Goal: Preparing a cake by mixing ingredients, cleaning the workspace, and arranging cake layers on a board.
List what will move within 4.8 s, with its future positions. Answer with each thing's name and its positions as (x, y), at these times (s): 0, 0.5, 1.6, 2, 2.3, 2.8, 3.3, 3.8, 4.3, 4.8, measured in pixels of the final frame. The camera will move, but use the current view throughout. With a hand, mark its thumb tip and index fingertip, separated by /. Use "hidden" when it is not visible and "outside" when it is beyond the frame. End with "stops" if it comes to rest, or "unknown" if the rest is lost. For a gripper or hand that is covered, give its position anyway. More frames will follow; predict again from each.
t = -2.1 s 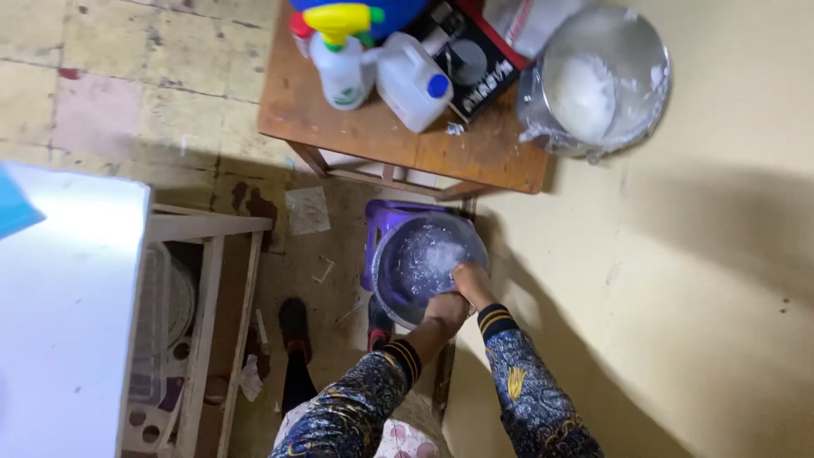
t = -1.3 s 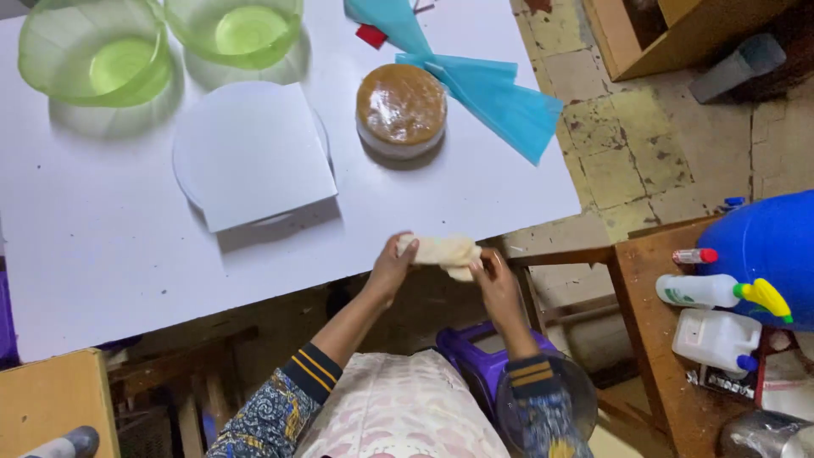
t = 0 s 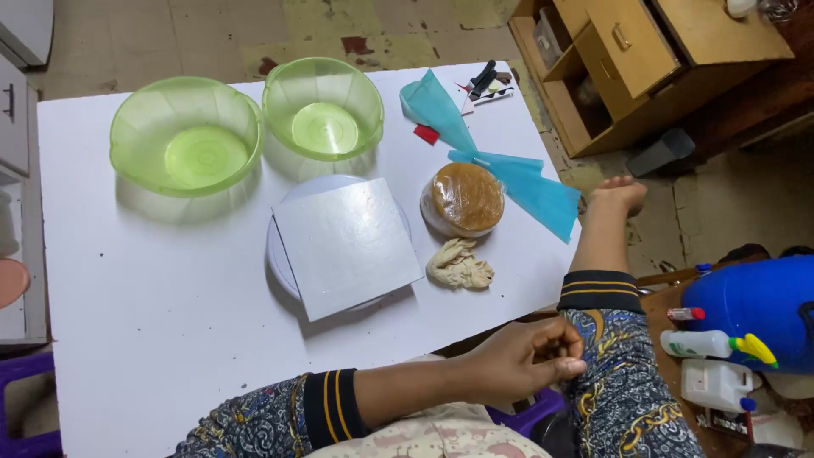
cream cleaning cloth: (459, 266) (460, 272) (575, 201) (358, 320) (369, 270) (372, 217) (375, 233) (329, 253) (337, 278) (362, 218)
square white cake board: (346, 247) (346, 247) (347, 251) (270, 298) (207, 339) (212, 335) (210, 338) (211, 333) (208, 340) (204, 322)
round white cake turntable: (338, 244) (338, 244) (341, 247) (268, 290) (203, 336) (209, 331) (205, 335) (207, 329) (205, 335) (206, 310)
left hand: (578, 356)/(573, 355) (390, 338)/(389, 327) (339, 303)/(323, 314) (200, 334)/(197, 335) (144, 394)/(136, 402) (151, 395)/(144, 392) (150, 396)/(144, 394) (151, 397)/(145, 392) (148, 397)/(144, 391) (141, 373)/(139, 388)
right hand: (625, 196)/(626, 187) (450, 297)/(450, 307) (553, 254)/(549, 233) (378, 370)/(352, 365) (404, 293)/(405, 280) (392, 248)/(388, 217) (379, 271)/(387, 238) (357, 327)/(350, 291) (375, 295)/(376, 311) (382, 236)/(376, 247)

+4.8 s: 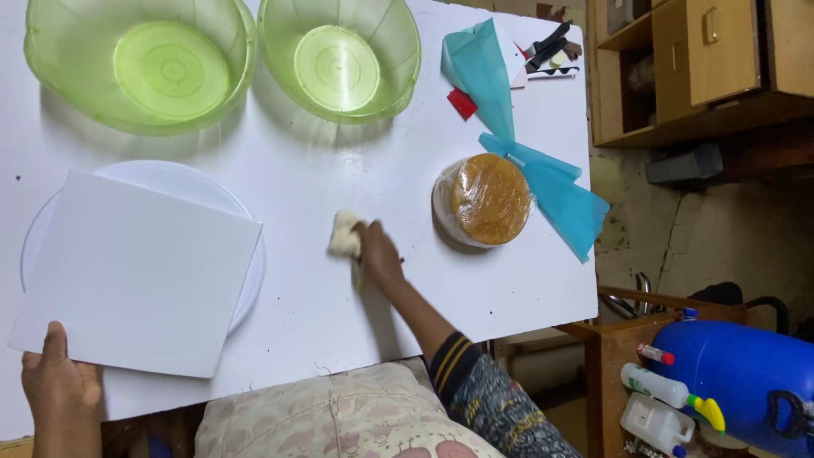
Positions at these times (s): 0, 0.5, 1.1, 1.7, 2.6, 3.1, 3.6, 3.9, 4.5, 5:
cream cleaning cloth: (347, 239) (373, 240) (361, 239) (354, 232) (373, 329) (471, 304) (417, 335) (499, 314) (477, 276) (477, 276)
square white cake board: (137, 274) (144, 269) (151, 267) (145, 260) (168, 270) (381, 258) (370, 233) (370, 233) (372, 235) (350, 234)
round white cake turntable: (142, 257) (142, 254) (150, 253) (145, 249) (159, 256) (325, 225) (325, 227) (325, 227) (335, 234) (341, 232)
left hand: (52, 321)/(49, 336) (60, 329)/(47, 338) (72, 320)/(61, 320) (72, 320)/(56, 315) (98, 319)/(82, 307) (323, 295)/(332, 297) (301, 324)/(311, 328) (253, 304)/(245, 289) (326, 267)/(260, 212) (242, 133)/(220, 129)
right hand: (371, 222)/(361, 229) (376, 253)/(384, 232) (344, 262)/(362, 233) (326, 261)/(351, 232) (370, 365)/(362, 357) (450, 326)/(462, 288) (438, 316)/(440, 327) (532, 297)/(499, 284) (457, 268)/(460, 249) (417, 255)/(413, 251)

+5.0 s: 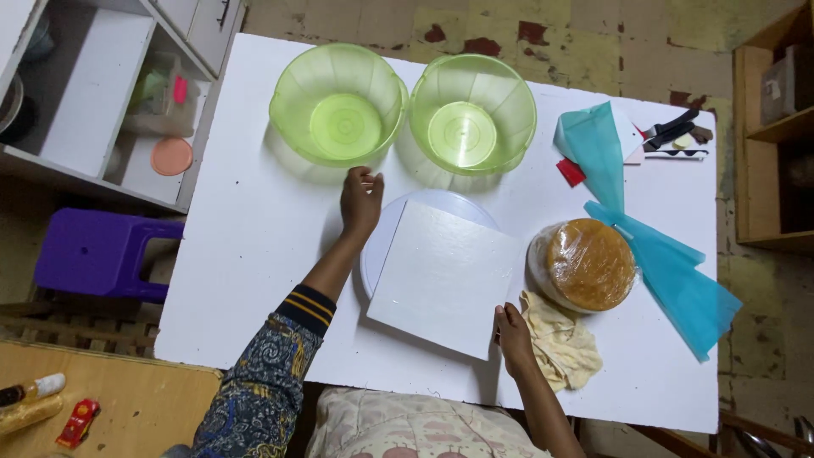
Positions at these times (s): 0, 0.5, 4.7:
cream cleaning cloth: (560, 341) (560, 341) (362, 85)
square white cake board: (441, 277) (452, 287) (348, 311)
translucent green bowl: (472, 114) (492, 108) hidden
left hand: (378, 175)/(364, 170) (455, 149)/(435, 159) unknown
right hand: (501, 309)/(497, 304) (504, 324)/(499, 321) (382, 75)/(382, 54)

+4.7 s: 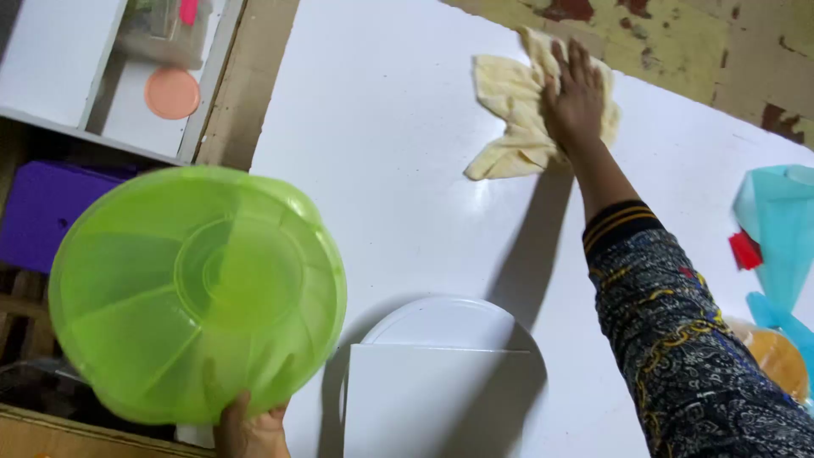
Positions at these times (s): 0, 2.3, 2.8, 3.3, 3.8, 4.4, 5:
cream cleaning cloth: (537, 108) outside outside outside stops
square white cake board: (439, 405) (518, 345) (560, 352) (597, 363) stops
round white cake turntable: (448, 379) (535, 337) (573, 331) (610, 343) stops
pair of blue piping bags: (786, 324) (786, 324) (786, 324) outside (603, 456) (359, 392) outside
teal piping bag: (782, 229) (782, 229) (782, 229) (782, 229) (782, 229) outside (375, 304)
right hand: (543, 80)/(548, 44) outside outside/(774, 451) outside outside (771, 286)/(777, 279) outside/(534, 428)

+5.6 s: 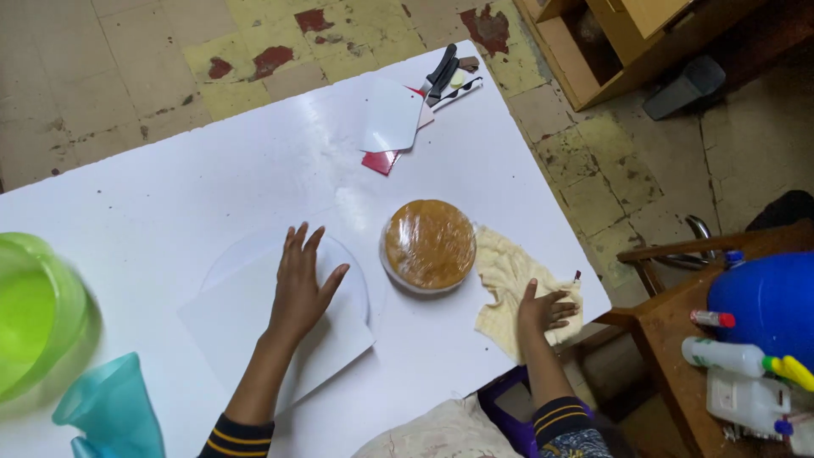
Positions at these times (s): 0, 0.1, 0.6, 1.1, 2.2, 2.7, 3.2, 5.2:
cream cleaning cloth: (521, 295) (528, 290) (534, 213) hidden (511, 267) (414, 356) (500, 277) (415, 230)
bunch of scrapers and spatulas: (413, 109) (413, 109) (410, 110) (403, 131) (83, 442) (124, 417) (139, 378) (139, 378)
plastic-wrapped round cake: (429, 246) (429, 246) (429, 246) (429, 246) (429, 246) (429, 246) (425, 241) (118, 425)
left hand: (339, 261)/(316, 228) (380, 221)/(354, 188) (429, 133)/(426, 85) (411, 134)/(401, 114) (58, 452)/outside (98, 457)/(108, 441) (377, 246)/(360, 229) unknown
right hand: (532, 280)/(561, 292) (525, 253)/(560, 260) (494, 218)/(502, 188) unknown

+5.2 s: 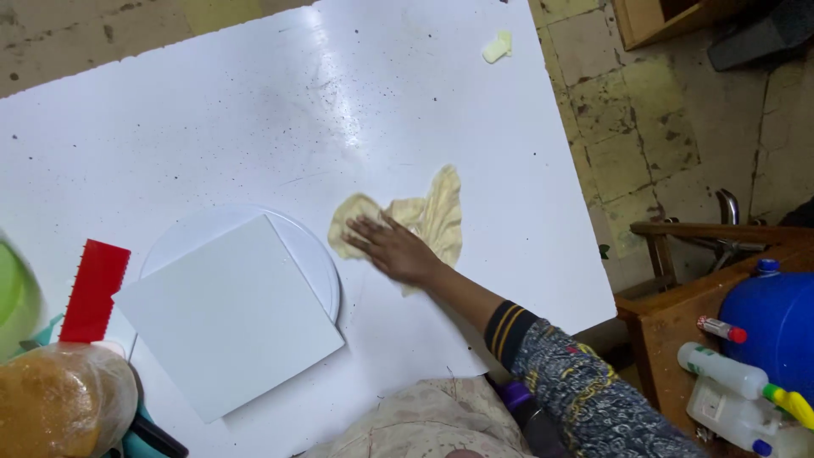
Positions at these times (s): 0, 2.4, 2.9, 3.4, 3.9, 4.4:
cream cleaning cloth: (404, 226) (324, 99) (275, 103) (454, 182) (549, 294) (335, 413)
square white cake board: (232, 316) hidden (259, 394) (245, 365) (227, 325) (265, 274)
round white cake turntable: (239, 293) hidden (271, 365) (263, 338) (250, 300) (278, 254)
right hand: (368, 239)/(345, 216) (276, 110)/(266, 75) (207, 145)/(180, 128) (416, 204)/(409, 177) (532, 266)/(547, 251) (327, 456)/outside

